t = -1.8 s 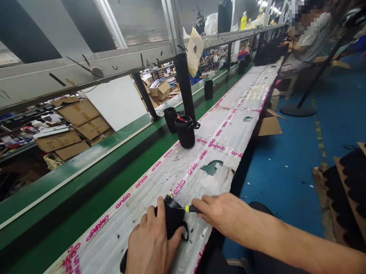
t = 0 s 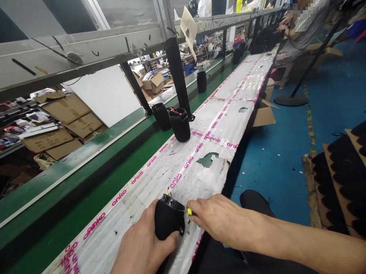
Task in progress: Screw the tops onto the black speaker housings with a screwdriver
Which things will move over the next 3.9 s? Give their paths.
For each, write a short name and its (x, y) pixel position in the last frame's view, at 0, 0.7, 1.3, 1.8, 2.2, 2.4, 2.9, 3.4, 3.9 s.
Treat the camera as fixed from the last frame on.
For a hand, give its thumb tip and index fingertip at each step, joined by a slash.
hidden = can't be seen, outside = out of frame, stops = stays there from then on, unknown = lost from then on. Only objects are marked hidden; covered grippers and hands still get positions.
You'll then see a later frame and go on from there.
yellow and black utility knife: (191, 212) (187, 209) (187, 210) (185, 209) (184, 209) (185, 207) (185, 207) (185, 207) (200, 198)
left hand: (170, 230)/(158, 200) (170, 224)/(154, 203) stops
right hand: (192, 217)/(197, 216) (193, 215)/(194, 212) (187, 216)/(192, 215) (187, 214)/(190, 213) (186, 213)/(189, 209) (183, 213)/(188, 209) (185, 215)/(191, 211) (186, 213)/(190, 210) (195, 203)/(195, 204)

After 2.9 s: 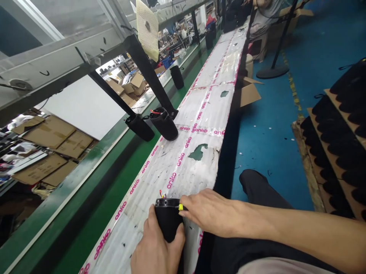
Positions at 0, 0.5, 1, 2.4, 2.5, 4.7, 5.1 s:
yellow and black utility knife: (182, 207) (183, 207) (192, 197) (192, 210) (192, 210) (189, 206) (199, 203)
black cylindrical speaker housing: (169, 228) (171, 228) (164, 230) (177, 227) stops
left hand: (173, 223)/(153, 207) (174, 223)/(153, 209) (170, 223)/(151, 209) (188, 221)/(162, 205) (188, 222)/(162, 205) (180, 213)/(161, 199) (181, 213)/(169, 198)
right hand: (183, 215)/(189, 210) (184, 213)/(188, 209) (187, 204)/(190, 204) (192, 215)/(196, 210) (193, 215)/(196, 210) (189, 213)/(193, 205) (194, 211)/(192, 204)

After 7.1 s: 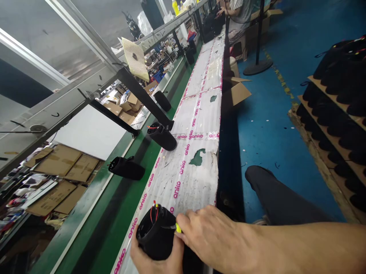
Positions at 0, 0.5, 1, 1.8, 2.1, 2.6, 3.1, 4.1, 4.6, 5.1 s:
yellow and black utility knife: (179, 228) (179, 227) (180, 226) (179, 228) (178, 229) (178, 228) (210, 267) (190, 221) (196, 214) (206, 222)
black cylindrical speaker housing: (166, 242) (164, 242) (164, 242) (165, 245) (165, 245) (167, 243) (162, 252) (184, 258) (187, 256) (182, 251)
left hand: (173, 226)/(135, 225) (170, 225)/(135, 224) (171, 225)/(134, 227) (172, 226)/(133, 233) (176, 225)/(133, 232) (170, 226)/(135, 227) (161, 222)/(136, 227) (180, 235)/(163, 217) (187, 232)/(175, 214) (188, 237)/(166, 213)
right hand: (183, 234)/(186, 229) (184, 234)/(187, 230) (183, 233)/(186, 223) (186, 238)/(180, 217) (191, 230)/(188, 231) (181, 234)/(186, 233) (209, 253)/(215, 255) (199, 214)/(195, 216) (198, 221)/(201, 216) (205, 228)/(201, 224)

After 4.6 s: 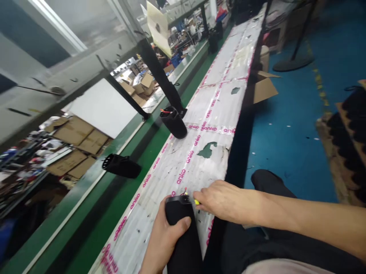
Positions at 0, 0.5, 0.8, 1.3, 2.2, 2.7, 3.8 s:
yellow and black utility knife: (197, 202) (207, 210) (202, 197) (198, 199) (191, 202) (191, 204) (199, 198)
black cylindrical speaker housing: (184, 236) (178, 231) (180, 226) (181, 223) (180, 218) (178, 221) (178, 227)
left hand: (187, 215)/(176, 197) (187, 220)/(167, 195) (188, 218)/(170, 194) (186, 215)/(170, 195) (185, 211)/(168, 196) (185, 211)/(168, 196) (181, 213)/(166, 198)
right hand: (199, 208)/(201, 204) (205, 215)/(201, 211) (203, 207)/(199, 203) unknown

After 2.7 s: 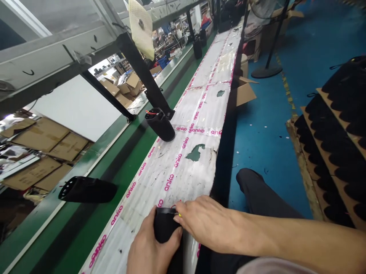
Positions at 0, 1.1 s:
yellow and black utility knife: (180, 215) (188, 209)
right hand: (179, 219)/(184, 217) (176, 211)/(177, 212)

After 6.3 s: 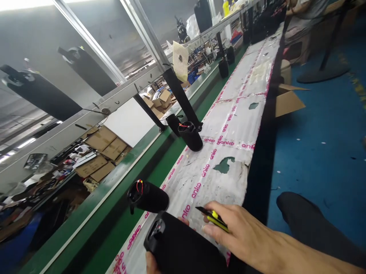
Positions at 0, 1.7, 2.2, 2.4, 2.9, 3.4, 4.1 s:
yellow and black utility knife: (216, 219) (210, 209) (186, 129) (187, 132) (220, 173) (214, 182) (219, 201)
black cylindrical speaker housing: (182, 250) hidden hidden hidden (134, 229) (134, 229) hidden
black cylindrical speaker housing: (191, 136) (191, 136) (188, 139) (189, 139) (204, 211) (194, 213) (201, 214)
right hand: (209, 228)/(205, 216) (210, 213)/(204, 206) (186, 135)/(182, 128) (189, 138)/(187, 134) (211, 196)/(206, 179) (211, 193)/(207, 186) (223, 206)/(224, 206)

